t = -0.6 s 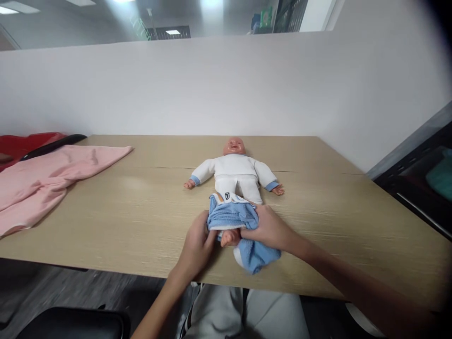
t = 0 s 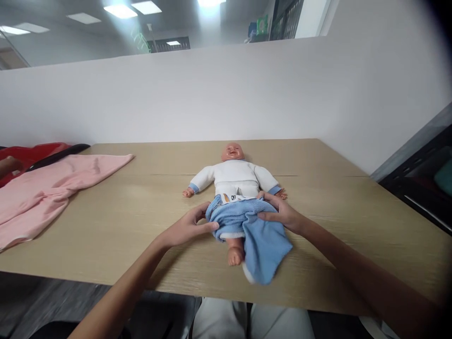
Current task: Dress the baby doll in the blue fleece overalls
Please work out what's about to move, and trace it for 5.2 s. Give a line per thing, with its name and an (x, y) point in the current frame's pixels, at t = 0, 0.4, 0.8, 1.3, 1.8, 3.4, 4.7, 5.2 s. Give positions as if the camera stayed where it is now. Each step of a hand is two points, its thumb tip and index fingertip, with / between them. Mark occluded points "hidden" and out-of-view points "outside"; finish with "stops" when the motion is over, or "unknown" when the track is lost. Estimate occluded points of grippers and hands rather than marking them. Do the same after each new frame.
blue fleece overalls: (247, 226) (246, 227) (252, 227) (254, 224) (258, 224) (256, 218) (264, 244) (259, 232)
left hand: (221, 223)/(226, 211) (238, 190)/(233, 190) (258, 209)/(244, 204) (255, 212)/(260, 203) (259, 213)/(265, 209) (240, 224)/(258, 221) (259, 242)/(257, 217) (256, 234)/(261, 212)
right hand: (256, 215)/(256, 205) (257, 216)/(253, 213) (263, 214)/(264, 205) (277, 211)/(269, 214) (277, 224)/(271, 225) (275, 207)/(262, 208) (278, 248)/(279, 238) (270, 236)/(278, 222)

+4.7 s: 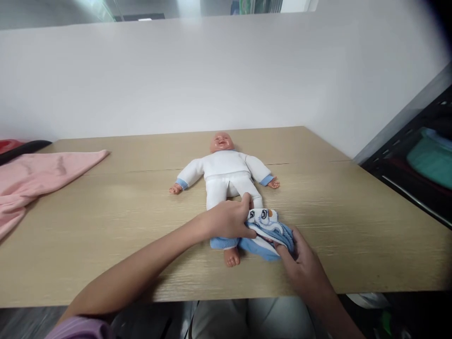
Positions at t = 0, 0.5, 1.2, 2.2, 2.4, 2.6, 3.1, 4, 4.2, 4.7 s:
blue fleece overalls: (259, 237) (254, 226) (237, 221) (235, 208) (237, 209) (235, 206) (231, 200) (231, 197) (229, 201) (234, 195)
left hand: (255, 236)/(250, 210) (251, 229)/(254, 205) (229, 228)/(226, 210) (208, 190)/(209, 195) (207, 188)/(205, 194) (206, 180)/(206, 185) (210, 174)/(206, 178) (205, 176)/(207, 178) (206, 184)/(203, 182) (204, 174)/(203, 176)
right hand: (273, 240)/(273, 229) (266, 229)/(271, 213) (266, 212)/(263, 210) (253, 185)/(254, 188) (254, 188)/(257, 190) (251, 185)/(253, 187) (244, 175)/(247, 180) (251, 173)/(245, 173) (251, 189)/(248, 178) (253, 173)/(245, 181)

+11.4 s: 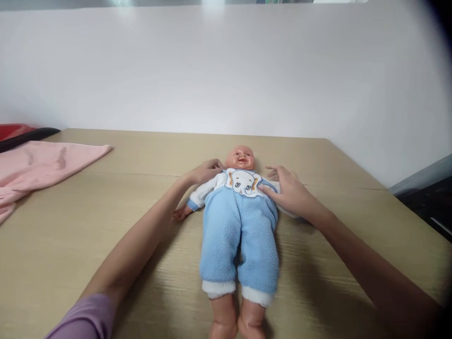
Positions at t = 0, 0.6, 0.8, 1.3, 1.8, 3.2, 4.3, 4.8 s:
left hand: (224, 171)/(223, 171) (276, 186)/(272, 184) (279, 185)/(277, 182) (281, 188)/(278, 187) (282, 179)/(269, 182) (255, 175)/(259, 171) (270, 188)/(267, 188) (278, 200)/(270, 201)
right hand: (261, 187)/(265, 172) (302, 199)/(316, 181) (290, 184)/(304, 167) (272, 196)/(268, 183) (274, 193)/(268, 192) (274, 180)/(269, 183) (273, 210)/(271, 216) (276, 203)/(273, 205)

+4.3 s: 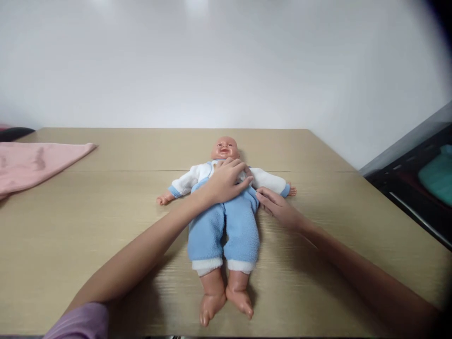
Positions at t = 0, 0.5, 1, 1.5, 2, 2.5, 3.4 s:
left hand: (251, 175)/(249, 175) (259, 185)/(252, 187) (219, 174)/(219, 173) (196, 188)/(196, 195) (196, 188)/(197, 192) (198, 192)/(194, 180) (194, 184)/(195, 184)
right hand: (254, 195)/(253, 201) (257, 188)/(255, 191) (258, 185)/(259, 191) (251, 191)/(254, 192) (251, 191)/(253, 192) (251, 192)/(253, 193) (267, 187)/(272, 178)

